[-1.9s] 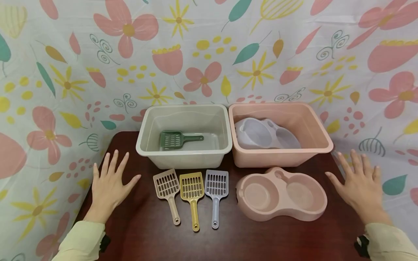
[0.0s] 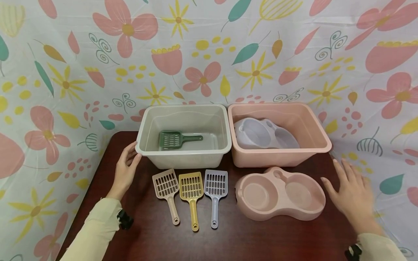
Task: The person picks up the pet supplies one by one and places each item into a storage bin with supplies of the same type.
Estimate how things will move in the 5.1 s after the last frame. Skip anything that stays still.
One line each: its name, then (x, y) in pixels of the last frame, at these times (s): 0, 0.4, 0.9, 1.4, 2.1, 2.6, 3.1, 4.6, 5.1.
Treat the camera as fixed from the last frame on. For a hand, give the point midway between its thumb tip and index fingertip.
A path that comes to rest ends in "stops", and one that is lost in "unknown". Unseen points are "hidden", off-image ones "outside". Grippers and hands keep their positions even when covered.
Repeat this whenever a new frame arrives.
right hand: (336, 168) (334, 169) (327, 172) (313, 177) (290, 183) (275, 189) (260, 193) (229, 210) (225, 210)

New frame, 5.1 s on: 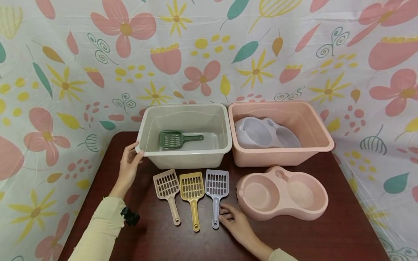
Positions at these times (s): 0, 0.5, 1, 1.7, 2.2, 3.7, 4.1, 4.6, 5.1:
lavender litter scoop: (217, 194) (217, 194) (217, 194) (217, 197) (219, 195) (219, 182) (217, 175) (214, 169) (214, 159)
right hand: (226, 210) (224, 209) (222, 210) (224, 212) (227, 213) (227, 203) (226, 195) (223, 189) (222, 178)

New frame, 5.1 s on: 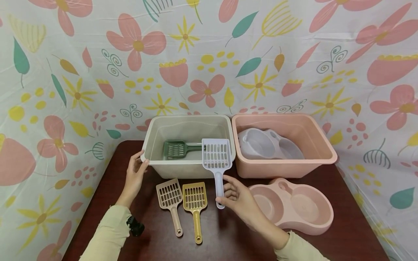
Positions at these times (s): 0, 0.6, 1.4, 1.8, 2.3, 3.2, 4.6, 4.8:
lavender litter scoop: (217, 167) (215, 155) (210, 145) (209, 139) (209, 131) (209, 133) (203, 153) (203, 153)
right hand: (225, 187) (223, 173) (218, 162) (217, 155) (217, 146) (217, 144) (220, 155) (220, 161)

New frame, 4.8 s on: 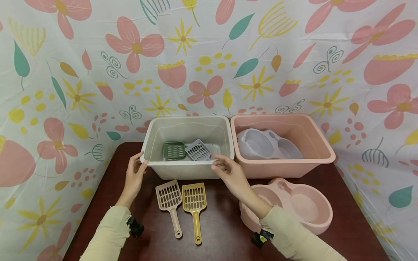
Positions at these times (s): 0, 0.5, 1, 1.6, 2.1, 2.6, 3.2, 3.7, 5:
right hand: (218, 161) (218, 177) (217, 190) (213, 205) (210, 216) (208, 223) (205, 225) stops

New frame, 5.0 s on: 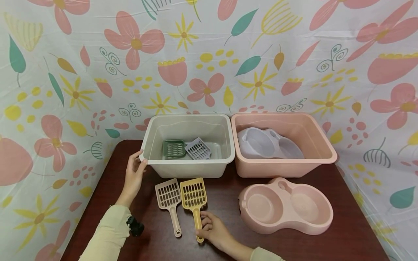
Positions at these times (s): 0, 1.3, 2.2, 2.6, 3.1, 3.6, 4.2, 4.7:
yellow litter scoop: (195, 204) (195, 197) (197, 182) (199, 175) (202, 164) (203, 152) (203, 138) (206, 131)
right hand: (204, 223) (205, 219) (207, 205) (209, 197) (211, 185) (213, 172) (212, 156) (215, 147)

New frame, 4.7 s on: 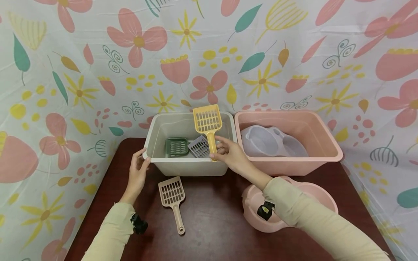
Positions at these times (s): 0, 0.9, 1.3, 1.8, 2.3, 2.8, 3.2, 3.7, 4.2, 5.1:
yellow litter scoop: (209, 129) (212, 127) (211, 129) (204, 149) stops
right hand: (218, 145) (221, 141) (221, 143) (224, 141) (220, 141) (214, 148) (209, 155) (202, 168) (196, 177) (190, 191)

